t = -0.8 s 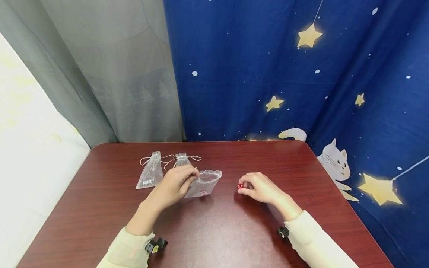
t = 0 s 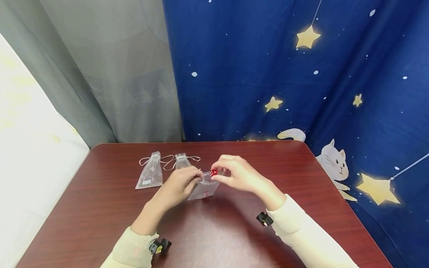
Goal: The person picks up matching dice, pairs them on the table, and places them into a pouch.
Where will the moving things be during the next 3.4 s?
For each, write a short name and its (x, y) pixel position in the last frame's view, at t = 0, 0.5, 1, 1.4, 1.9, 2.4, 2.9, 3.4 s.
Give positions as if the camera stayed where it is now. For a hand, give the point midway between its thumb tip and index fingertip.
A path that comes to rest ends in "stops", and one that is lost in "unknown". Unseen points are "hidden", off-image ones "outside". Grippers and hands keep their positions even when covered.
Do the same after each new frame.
sheer white drawstring pouch: (204, 188) (203, 190) (204, 185) (207, 179) (209, 175) (210, 176) (213, 177) hidden
red die: (214, 173) (198, 199) (200, 195) (208, 191) (209, 184) (211, 186) (215, 186) hidden
red die: (206, 195) (203, 199) (205, 194) (213, 191) (213, 185) (215, 188) (220, 188) hidden
left hand: (199, 179) (199, 180) (196, 177) (190, 170) (184, 166) (177, 169) (179, 172) unknown
right hand: (208, 177) (210, 177) (213, 178) (219, 172) (225, 167) (233, 167) (237, 166) unknown

